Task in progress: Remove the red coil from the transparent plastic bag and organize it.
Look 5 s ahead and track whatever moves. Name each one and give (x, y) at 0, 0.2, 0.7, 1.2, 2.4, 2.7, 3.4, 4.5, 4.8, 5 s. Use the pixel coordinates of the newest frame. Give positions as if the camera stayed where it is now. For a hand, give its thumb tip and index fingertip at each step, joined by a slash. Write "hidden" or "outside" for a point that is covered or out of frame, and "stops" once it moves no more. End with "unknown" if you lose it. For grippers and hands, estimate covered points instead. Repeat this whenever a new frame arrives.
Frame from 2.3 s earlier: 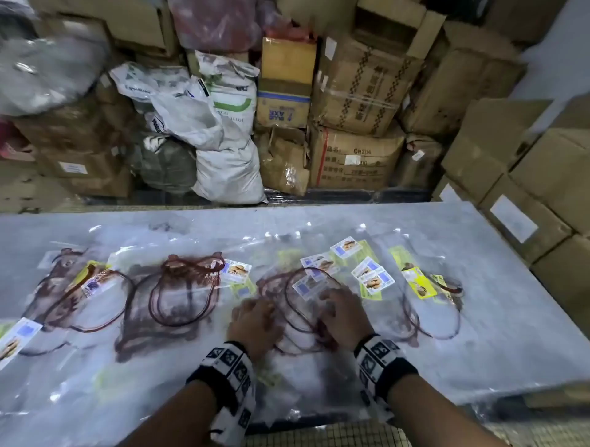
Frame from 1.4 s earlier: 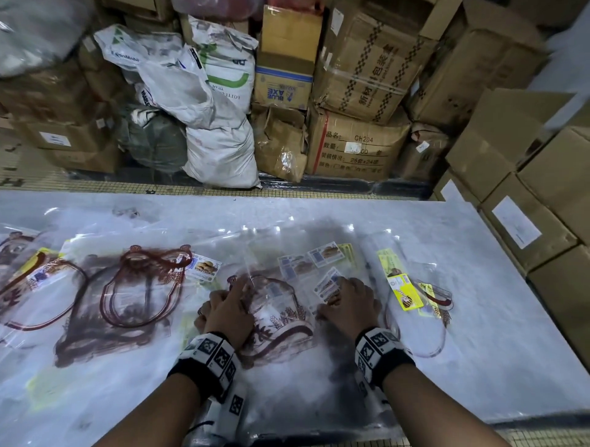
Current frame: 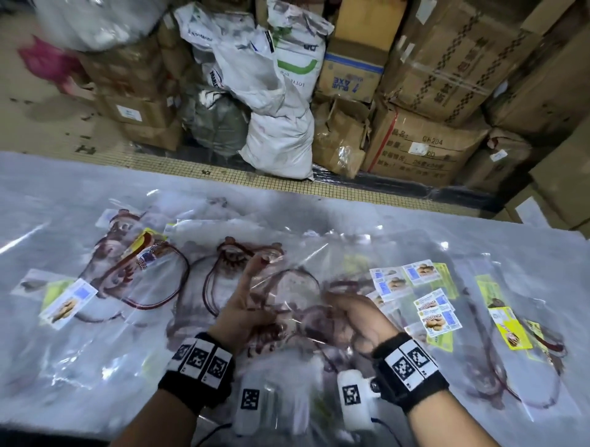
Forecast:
stack of clear bags with red print: (293, 318) (284, 317) (296, 337) (293, 324) (278, 308) (274, 329) (287, 306) (308, 335) (306, 319) (305, 311)
left hand: (278, 322)/(271, 263) (256, 310)/(237, 260) (229, 305)/(188, 276) (217, 299)/(210, 293) (257, 300)/(245, 265) (245, 323)/(239, 301) (232, 292)/(230, 283) (275, 253)/(263, 195) (274, 317)/(267, 293) (284, 305)/(261, 293)
right hand: (318, 298)/(316, 304) (310, 294)/(309, 286) (317, 298)/(315, 290) (317, 301)/(318, 287) (306, 276)/(298, 292) (299, 303)/(302, 306) (313, 286)/(309, 283) (326, 301)/(320, 295) (328, 299)/(322, 290) (329, 293)/(324, 287)

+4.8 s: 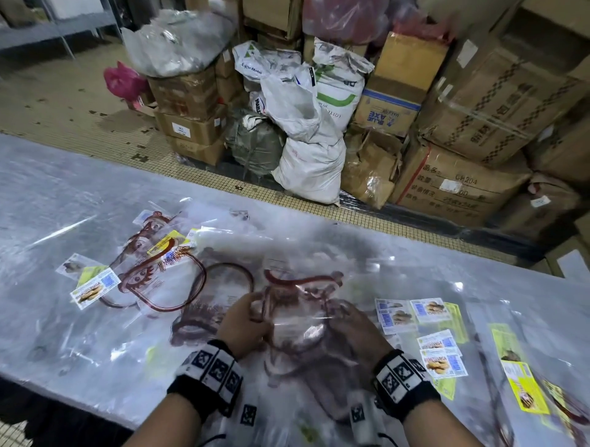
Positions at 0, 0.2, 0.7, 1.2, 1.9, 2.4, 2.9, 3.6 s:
stack of clear bags with red print: (302, 336) (302, 328) (302, 324) (302, 293) (271, 318) (261, 308) (264, 309) (255, 304)
clear bag with red loop and yellow label: (168, 275) (168, 275) (168, 275) (168, 275) (183, 276) (191, 289) (186, 285) hidden
left hand: (272, 329)/(268, 304) (282, 318)/(264, 305) (275, 334)/(269, 315) (217, 311)/(205, 303) (203, 310)/(180, 269) (187, 295)/(171, 266) (189, 271)/(185, 267) (225, 288)/(223, 276)
right hand: (326, 320)/(322, 310) (328, 314)/(324, 308) (327, 308)/(320, 308) (316, 306)/(316, 292) (294, 321)/(296, 306) (276, 317)/(281, 302) (279, 322)/(283, 308) (286, 320)/(288, 297)

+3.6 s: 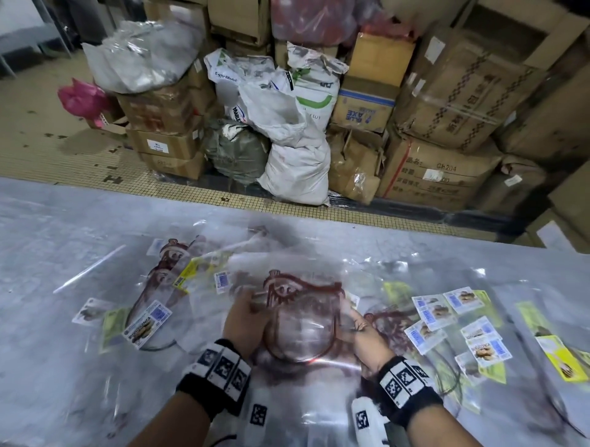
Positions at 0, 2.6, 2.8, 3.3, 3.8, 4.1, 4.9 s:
stack of clear bags with red print: (302, 323) (318, 325) (316, 326) (313, 335) (315, 340) (319, 317) (321, 335)
left hand: (271, 312)/(267, 299) (286, 311)/(282, 311) (287, 306)/(272, 289) (295, 338)/(267, 288) (278, 339)/(271, 303) (254, 301)/(252, 301) (243, 317)/(245, 297)
right hand: (333, 333)/(330, 309) (341, 331)/(339, 318) (342, 333)/(341, 311) (348, 300)/(337, 306) (338, 329)/(338, 306) (343, 334)/(348, 298) (343, 340)/(351, 312)

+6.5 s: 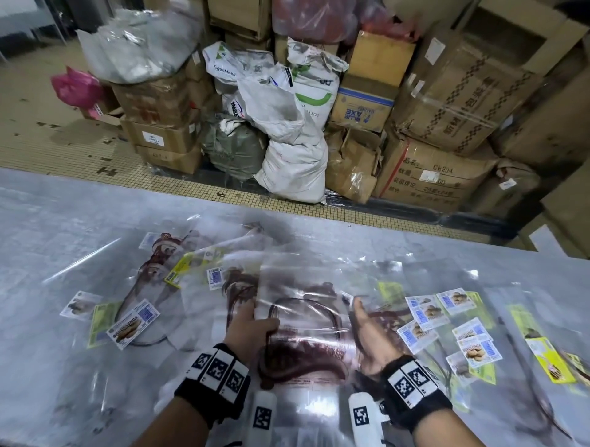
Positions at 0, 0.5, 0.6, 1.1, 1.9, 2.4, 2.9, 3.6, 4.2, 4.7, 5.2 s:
stack of clear bags with red print: (304, 339) (305, 340) (310, 339) (317, 335) (318, 335) (318, 334) (318, 341) (295, 335) (315, 363) (312, 341) (308, 343)
clear bag with red print: (242, 293) (242, 293) (242, 293) (250, 318) (251, 323) (247, 309) (257, 252) (289, 307) (309, 285) hidden hidden
left hand: (281, 323)/(274, 312) (277, 316)/(270, 301) (257, 315)/(250, 303) (245, 319)/(215, 302) (249, 323)/(248, 289) (237, 314)/(245, 272) (234, 257)/(225, 200) (263, 333)/(265, 289) (287, 313)/(282, 265) (282, 341)/(281, 310) (277, 355)/(271, 308)
right hand: (351, 293)/(339, 307) (326, 325)/(338, 295) (329, 330)/(338, 300) (339, 325)/(352, 306) (340, 329)/(352, 309) (341, 333)/(343, 305) (342, 330)/(338, 306) (344, 334)/(340, 314) (343, 338)/(342, 330) (350, 330)/(348, 333) (347, 336)/(346, 329)

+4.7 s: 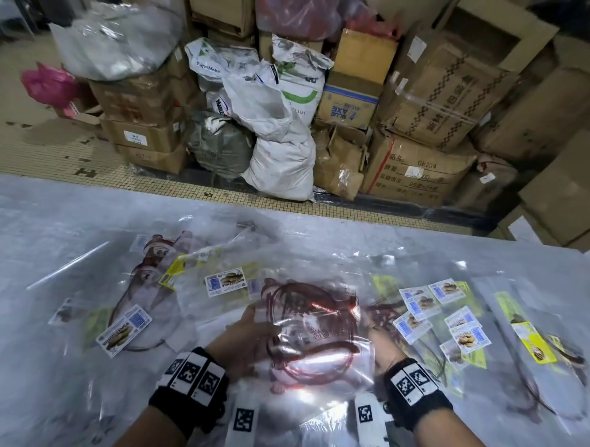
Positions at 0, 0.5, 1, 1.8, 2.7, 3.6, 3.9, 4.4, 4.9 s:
stack of clear bags with red print: (312, 336) (308, 338) (315, 331) (306, 328) (301, 331) (300, 350) (313, 340) (426, 342) (450, 360)
clear bag with red print: (385, 318) (385, 318) (385, 318) (385, 318) (385, 318) (385, 318) (385, 318) (375, 346) (391, 355)
left hand: (283, 338)/(280, 307) (277, 352)/(270, 306) (278, 335)/(287, 308) (278, 343)/(263, 303) (276, 321)/(269, 289) (268, 350)/(277, 314) (285, 342)/(289, 294) (370, 347)/(347, 320) (361, 347)/(348, 316)
right hand: (349, 324)/(347, 327) (345, 329)/(343, 323) (357, 322)/(346, 321) (346, 325)/(335, 304) (327, 323)/(326, 310) (322, 343)/(326, 332) (341, 347)/(342, 321) (456, 354)/(459, 327) (473, 366)/(475, 342)

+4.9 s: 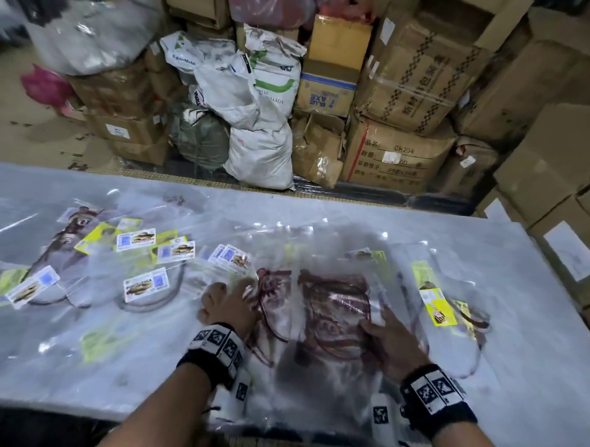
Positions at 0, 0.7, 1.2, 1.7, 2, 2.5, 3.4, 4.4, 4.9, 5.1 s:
stack of clear bags with red print: (336, 318) (338, 318) (327, 318) (318, 313) (316, 310) (309, 314) (302, 302) (296, 308) (291, 316) (289, 317)
clear bag with red print: (275, 312) (265, 300) (262, 296) (245, 287) (246, 281) (240, 279) hidden hidden hidden hidden
left hand: (258, 308)/(251, 280) (257, 314)/(229, 297) (244, 290)/(247, 281) (227, 295)/(214, 285) (236, 301)/(228, 265) (232, 297)/(229, 275) (257, 312)/(265, 272) (264, 310)/(258, 291) (271, 319)/(263, 295) (269, 322)/(263, 309)
right hand: (357, 323)/(362, 301) (359, 324)/(361, 304) (354, 326)/(354, 305) (342, 323)/(340, 300) (339, 321)/(344, 296) (332, 315)/(329, 297) (326, 301)/(317, 300) (317, 317)/(311, 308) (335, 324)/(335, 322) (332, 325)/(327, 327)

